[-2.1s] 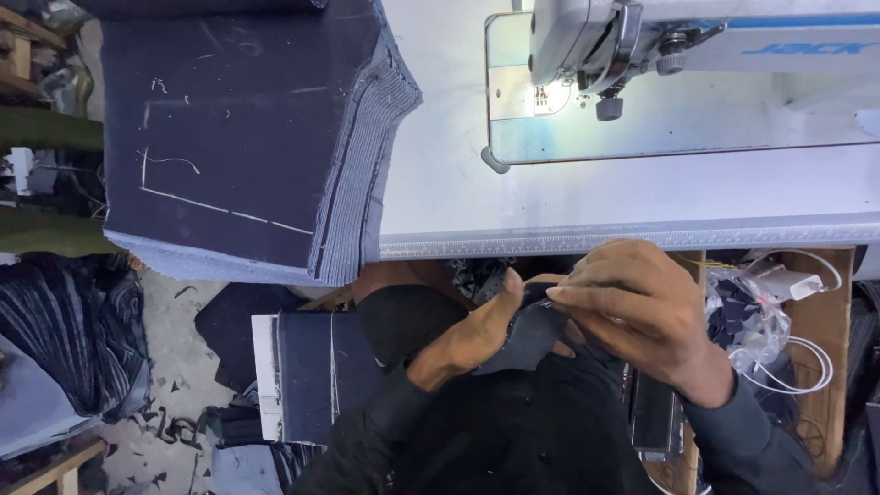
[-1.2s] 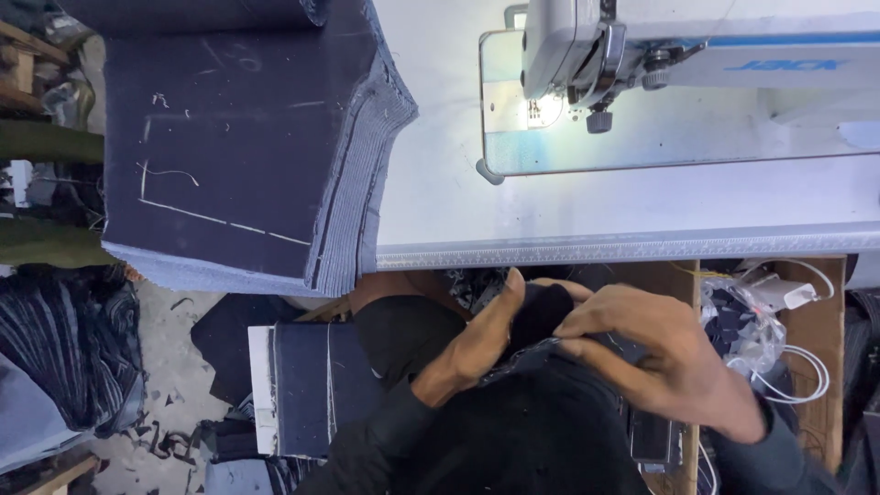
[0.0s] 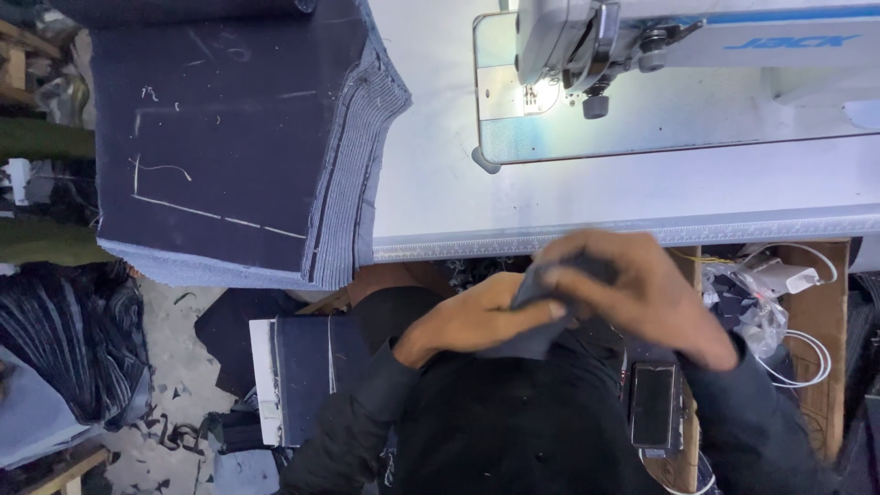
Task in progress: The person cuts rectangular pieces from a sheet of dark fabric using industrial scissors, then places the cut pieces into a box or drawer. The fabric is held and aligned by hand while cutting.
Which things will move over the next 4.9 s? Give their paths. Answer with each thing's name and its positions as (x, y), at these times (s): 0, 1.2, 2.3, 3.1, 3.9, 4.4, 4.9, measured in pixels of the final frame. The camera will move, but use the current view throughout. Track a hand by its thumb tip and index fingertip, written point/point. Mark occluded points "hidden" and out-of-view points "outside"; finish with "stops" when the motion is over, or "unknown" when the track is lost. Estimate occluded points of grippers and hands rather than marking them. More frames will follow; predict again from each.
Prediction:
red scissors with black-wrapped handles: hidden outside (618, 347) (627, 309) (614, 298) (622, 278) (620, 244)
grey layered fabric piece with a rounded corner: (543, 305) (580, 236) (683, 186) (761, 224) (773, 236) (810, 244) (802, 243)
left hand: (549, 317)/(562, 309) (530, 268)/(528, 262) (584, 247)/(582, 216) (607, 277)/(606, 232) (606, 256)/(605, 211) (607, 254)/(608, 200) (595, 238)/(599, 180)
right hand: (551, 288)/(536, 261) (640, 246)/(665, 225) (613, 398)/(603, 387) (582, 365)/(599, 363) (568, 352)/(585, 354) (571, 327)/(584, 327) (572, 300)/(586, 307)

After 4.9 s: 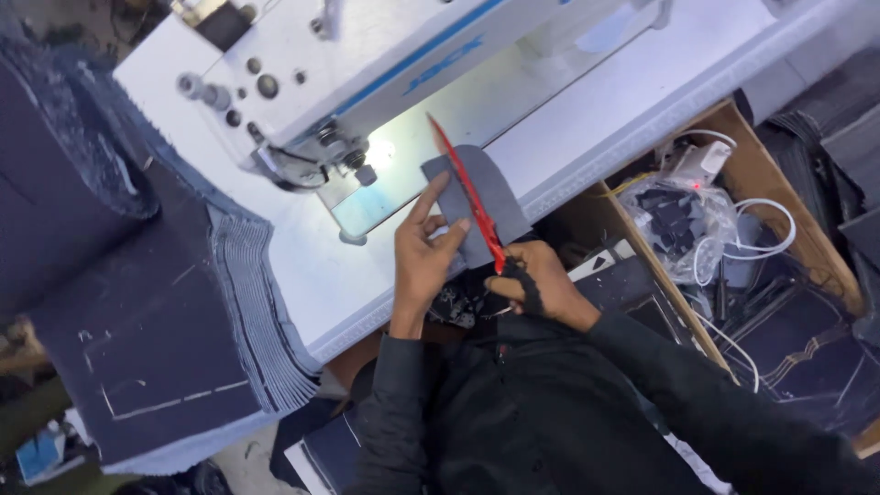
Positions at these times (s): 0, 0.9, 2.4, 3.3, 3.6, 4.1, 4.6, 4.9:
red scissors with black-wrapped handles: (485, 223) (592, 228) (594, 195) (582, 188) stops
grey layered fabric piece with a rounded corner: (478, 203) (530, 162) stops
straight grey fabric strip: hidden (536, 168) (544, 141) (518, 132) (519, 139) (522, 138) (526, 138) (523, 130)
left hand: (467, 227)/(446, 177) (545, 168)/(533, 144) (540, 144)/(542, 148) (526, 137)/(526, 140) (527, 136)/(529, 143) (531, 137)/(535, 145) (531, 138)/(534, 147) (527, 131)/(527, 138)
right hand: (488, 284)/(505, 284) (598, 271)/(601, 282) (592, 232)/(605, 252) (582, 228)/(601, 251) (573, 229)/(594, 250) (567, 235)/(580, 238) (564, 250)/(589, 244) (576, 249)/(609, 246)

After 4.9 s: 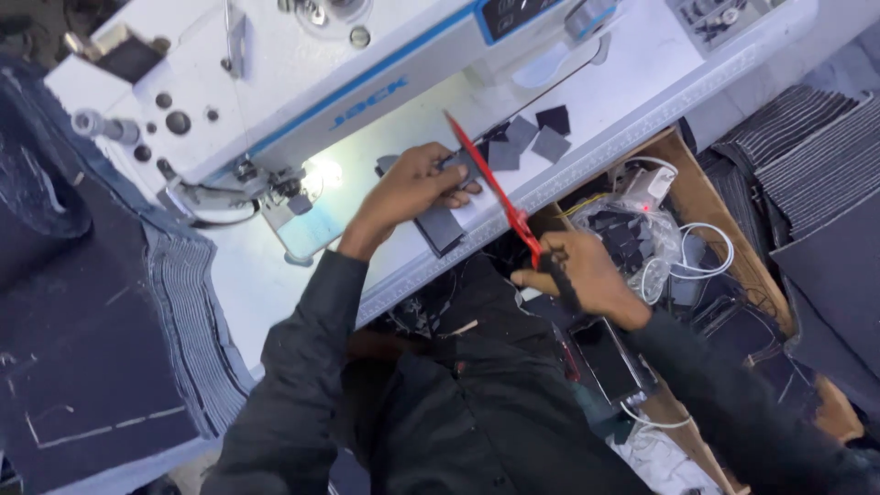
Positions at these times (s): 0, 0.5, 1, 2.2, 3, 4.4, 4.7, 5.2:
red scissors with black-wrapped handles: (516, 219) (621, 225) (685, 12) (642, 49) stops
grey layered fabric piece with a rounded corner: (430, 220) (430, 220) (430, 220) (430, 220) (343, 303) (267, 356) (203, 380) (182, 394)
bunch of small dark fabric rectangles: (532, 139) (531, 135) (512, 137) hidden hidden hidden hidden hidden
left hand: (465, 167)/(467, 172) (554, 188)/(540, 112) (549, 152)/(541, 130) (625, 322)/(630, 294) (424, 312)/(410, 284) (383, 296)/(428, 274) (394, 304)/(425, 284) (409, 320)/(433, 298)
right hand: (520, 279)/(551, 275) (591, 274)/(605, 285) (652, 82)/(686, 64) (660, 217)/(643, 224) (465, 276)/(456, 278) (455, 338)/(461, 333) (456, 312)/(446, 296) (412, 307)/(393, 294)

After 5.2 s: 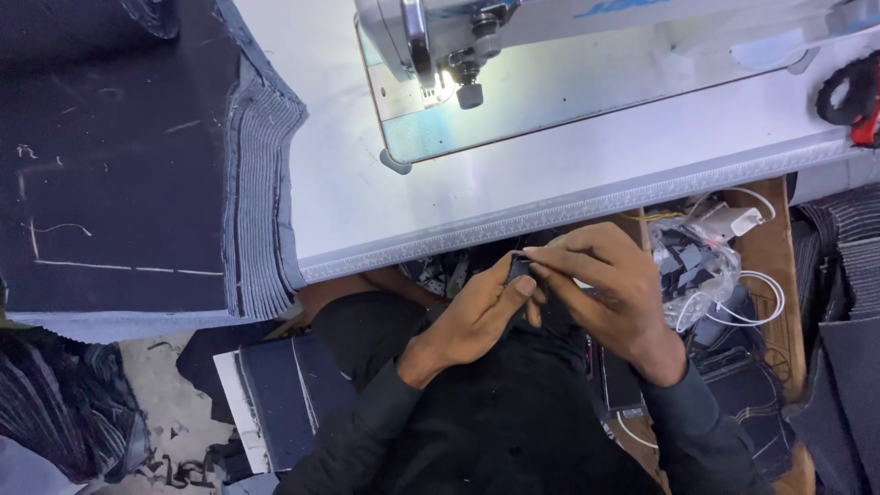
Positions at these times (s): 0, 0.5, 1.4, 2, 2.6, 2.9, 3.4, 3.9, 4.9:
red scissors with black-wrapped handles: (858, 94) (858, 94) (858, 94) (858, 94) (858, 94) (858, 94) (858, 94) (858, 94) (557, 324)
grey layered fabric piece with a rounded corner: (520, 272) (529, 284) (527, 294) (531, 290) (512, 239) (518, 238) (518, 234) (505, 263) (506, 219)
left hand: (526, 278)/(547, 265) (540, 291)/(552, 281) (554, 313)/(543, 305) (525, 310)/(537, 299) (499, 273)/(512, 279) (505, 266)/(499, 268) (505, 272)/(509, 262) (497, 288)/(496, 268) (516, 268)/(511, 237)
right hand: (542, 266)/(535, 246) (550, 289)/(550, 271) (548, 292)/(544, 274) (551, 281)/(544, 262) (526, 199)/(527, 184) (520, 191)/(518, 177) (527, 278)/(526, 280) (809, 144)/(829, 146) (541, 380)/(565, 360)

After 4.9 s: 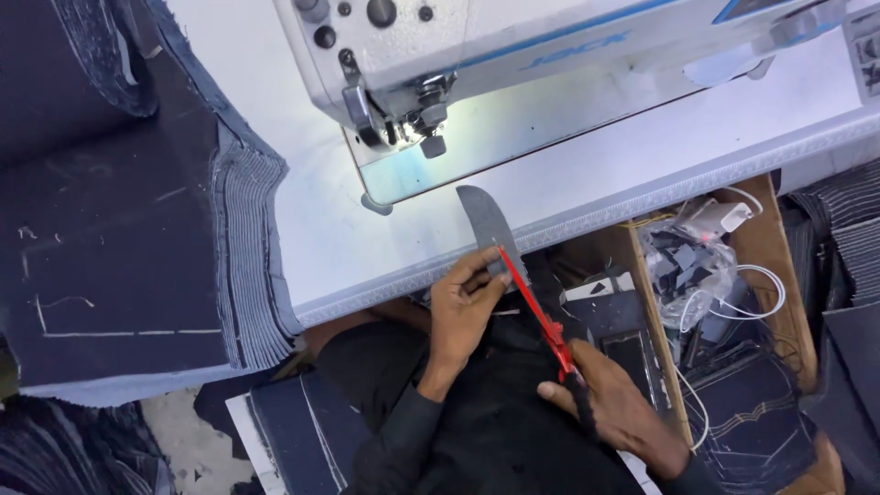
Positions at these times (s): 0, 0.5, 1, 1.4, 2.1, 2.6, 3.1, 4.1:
red scissors with black-wrapped handles: (553, 333) (548, 329) (541, 316) (547, 319) (549, 322) (547, 323) (553, 323) (559, 321)
grey layered fabric piece with a rounded corner: (490, 237) (496, 239) (501, 252) (506, 267) (511, 275) (510, 278) (511, 279) (477, 289)
left hand: (506, 282)/(498, 252) (514, 285)/(507, 252) (518, 294)/(506, 252) (513, 281)/(500, 242) (502, 275)/(508, 275) (510, 285)/(506, 258) (517, 287)/(501, 247) (487, 284)/(480, 256)
right hand: (543, 390)/(566, 366) (537, 381)/(562, 376) (533, 365)/(553, 356) (527, 373)/(555, 343) (530, 379)/(556, 350) (527, 383)/(558, 351) (538, 373)/(565, 362) (560, 368)/(561, 355)

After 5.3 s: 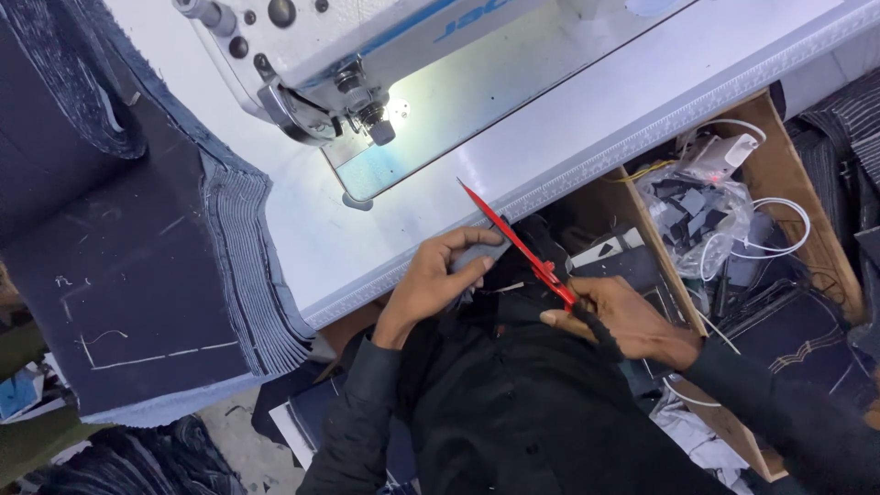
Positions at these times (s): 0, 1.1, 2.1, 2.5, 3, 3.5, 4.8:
red scissors with black-wrapped handles: (546, 272) (563, 245) (559, 204) (563, 221) (554, 213) (553, 200) (542, 210)
grey layered fabric piece with a rounded corner: (476, 256) (487, 195) (506, 161) (489, 154) (495, 161) (493, 154) (485, 156)
left hand: (490, 264)/(500, 244) (486, 205)/(488, 199) (506, 164)/(514, 164) (492, 157)/(493, 151) (500, 159)/(506, 168) (497, 155)/(503, 167) (489, 155)/(496, 164)
right hand: (547, 319)/(576, 322) (562, 285)/(578, 291) (560, 269)/(589, 265) (570, 256)/(584, 271) (558, 256)/(585, 265) (560, 264)/(589, 262) (539, 268)/(570, 263)

